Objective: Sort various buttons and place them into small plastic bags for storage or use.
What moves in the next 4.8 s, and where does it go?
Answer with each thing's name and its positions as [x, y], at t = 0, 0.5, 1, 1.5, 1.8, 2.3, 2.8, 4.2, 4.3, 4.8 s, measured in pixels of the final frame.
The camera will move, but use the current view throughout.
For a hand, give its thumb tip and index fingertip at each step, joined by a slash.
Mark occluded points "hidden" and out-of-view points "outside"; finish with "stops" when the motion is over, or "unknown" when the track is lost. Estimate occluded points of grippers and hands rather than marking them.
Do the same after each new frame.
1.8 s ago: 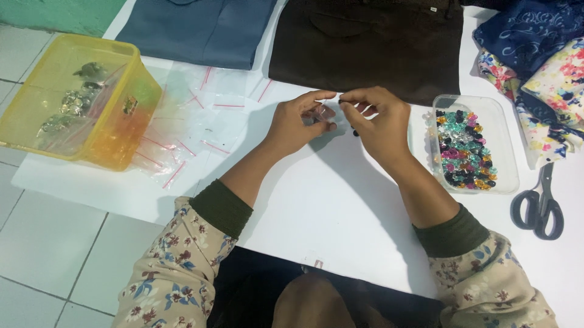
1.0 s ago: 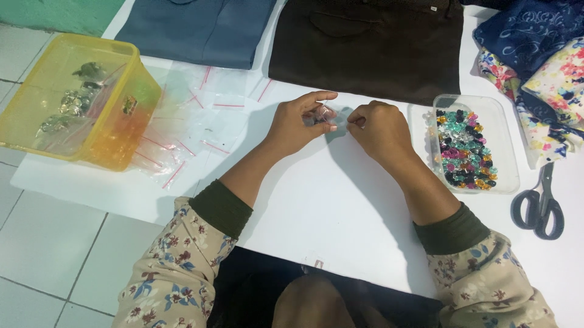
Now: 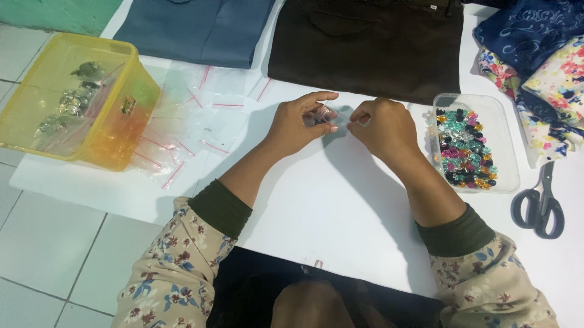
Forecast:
small clear zip bag: [321, 116] [322, 117] [326, 118] [331, 117] [342, 109] [334, 120] [339, 119] [180, 125] [142, 123] outside
left hand: [334, 131]/[337, 99] [333, 132]/[337, 99] [338, 135]/[341, 100] [340, 126]/[343, 98] [338, 123]/[340, 119] [340, 125]/[341, 118] [337, 129]/[344, 120] [189, 140]/[190, 132] [148, 141]/[143, 133] [1, 95]/outside
right hand: [357, 123]/[356, 117] [358, 125]/[357, 118] [347, 110]/[331, 102] [341, 120]/[343, 114] [350, 104]/[351, 101] [342, 105]/[342, 100] [348, 97]/[347, 91] [173, 98]/[173, 89] [135, 98]/[136, 89] outside

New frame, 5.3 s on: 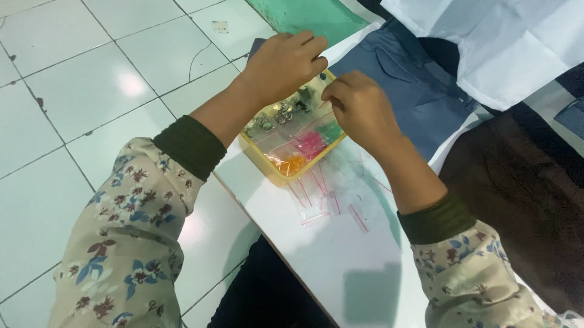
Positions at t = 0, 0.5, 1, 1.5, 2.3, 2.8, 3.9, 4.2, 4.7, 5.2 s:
small clear zip bag: [312, 94] [316, 96] [316, 112] [316, 112] hidden hidden hidden hidden hidden hidden
left hand: [296, 57]/[303, 69] [293, 102]/[294, 100] [405, 147]/[405, 158] outside outside outside [500, 313]/[505, 312] [508, 317]/[519, 315] outside outside
right hand: [338, 94]/[326, 100] [352, 121]/[339, 127] [490, 226]/[472, 214] outside outside outside outside/[518, 323] outside outside outside

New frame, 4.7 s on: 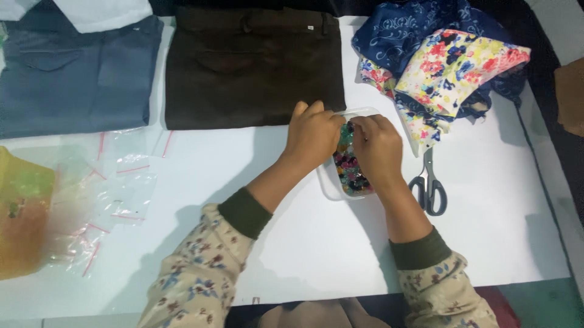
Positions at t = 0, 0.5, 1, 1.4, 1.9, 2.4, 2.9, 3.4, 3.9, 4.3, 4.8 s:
black button: hidden hidden hidden hidden hidden hidden hidden hidden [263, 175] [267, 183] [268, 164]
left hand: [335, 127]/[338, 126] [333, 134]/[335, 134] [341, 126]/[347, 119] [341, 126]/[349, 116] [335, 134]/[341, 127] [337, 137]/[340, 137] [338, 136]/[340, 136] [337, 129]/[342, 117] [262, 182]/[262, 169] [268, 190]/[265, 177] [268, 171]/[266, 157]
right hand: [359, 128]/[355, 120] [355, 139]/[350, 129] [356, 131]/[350, 124] [356, 127]/[352, 117] [354, 130]/[351, 122] [355, 132]/[352, 122] [355, 133]/[351, 122] [358, 126]/[353, 117] [282, 180]/[276, 180] [279, 189]/[275, 184] [280, 166]/[275, 160]

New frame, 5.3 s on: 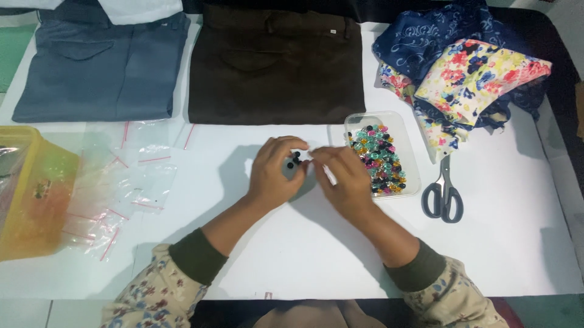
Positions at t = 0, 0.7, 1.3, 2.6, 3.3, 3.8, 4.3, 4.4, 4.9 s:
black button: hidden hidden hidden [324, 147] [289, 170] stops
black button: hidden hidden hidden [341, 147] [295, 167] [298, 169] stops
left hand: [307, 161]/[307, 149] [378, 144]/[382, 140] [373, 142]/[384, 136] [326, 150]/[328, 141] [286, 177]/[290, 164] [318, 167]/[328, 158] [363, 161]/[368, 159] stops
right hand: [315, 157]/[310, 157] [397, 141]/[392, 134] [395, 143]/[392, 139] [340, 151]/[341, 150] [301, 170]/[297, 167] [355, 146]/[353, 143] [389, 160]/[383, 153] [386, 164]/[379, 158] [387, 163]/[382, 159]

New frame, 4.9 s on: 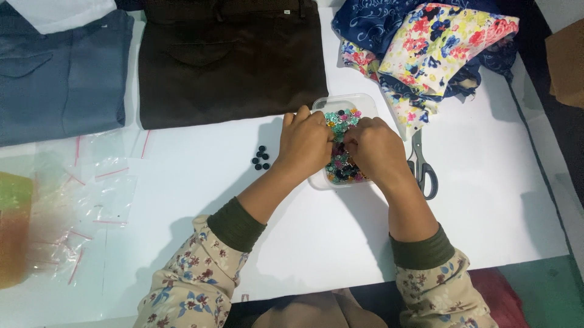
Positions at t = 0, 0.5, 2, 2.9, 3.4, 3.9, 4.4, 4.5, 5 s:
small clear zip bag: [115, 204] [115, 204] [115, 204] [115, 204] [115, 210] [115, 216] [117, 202] [138, 193] [228, 165]
left hand: [328, 144]/[328, 142] [332, 141]/[336, 137] [251, 181]/[251, 179] [232, 177]/[232, 173] [101, 206]/[94, 193] [89, 231]/[90, 223] [84, 217]/[80, 216] [103, 204]/[103, 204] [209, 159]/[212, 159]
right hand: [353, 146]/[348, 142] [349, 145]/[345, 139] [263, 180]/[262, 171] [252, 185]/[256, 177] [164, 243]/[159, 237] [110, 225]/[111, 218] [110, 207]/[111, 211] [130, 204]/[128, 210] [224, 163]/[223, 161]

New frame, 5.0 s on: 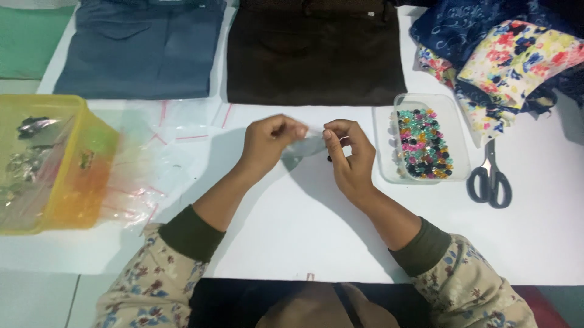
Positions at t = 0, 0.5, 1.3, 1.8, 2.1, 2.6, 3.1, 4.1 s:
small clear zip bag: [312, 140] [310, 155] [313, 155] [304, 151] [306, 151] [303, 139] [308, 143] [309, 139]
left hand: [306, 129]/[306, 130] [313, 153]/[304, 153] [309, 146]/[305, 155] [321, 167]/[310, 140] [321, 163]/[319, 144] [317, 149]/[308, 128] [322, 153]/[313, 128] [321, 150]/[310, 123]
right hand: [329, 130]/[325, 129] [314, 149]/[315, 151] [317, 148]/[312, 148] [319, 153]/[314, 144] [320, 153]/[315, 142] [338, 157]/[335, 149] [331, 139]/[330, 132] [330, 145]/[329, 140]

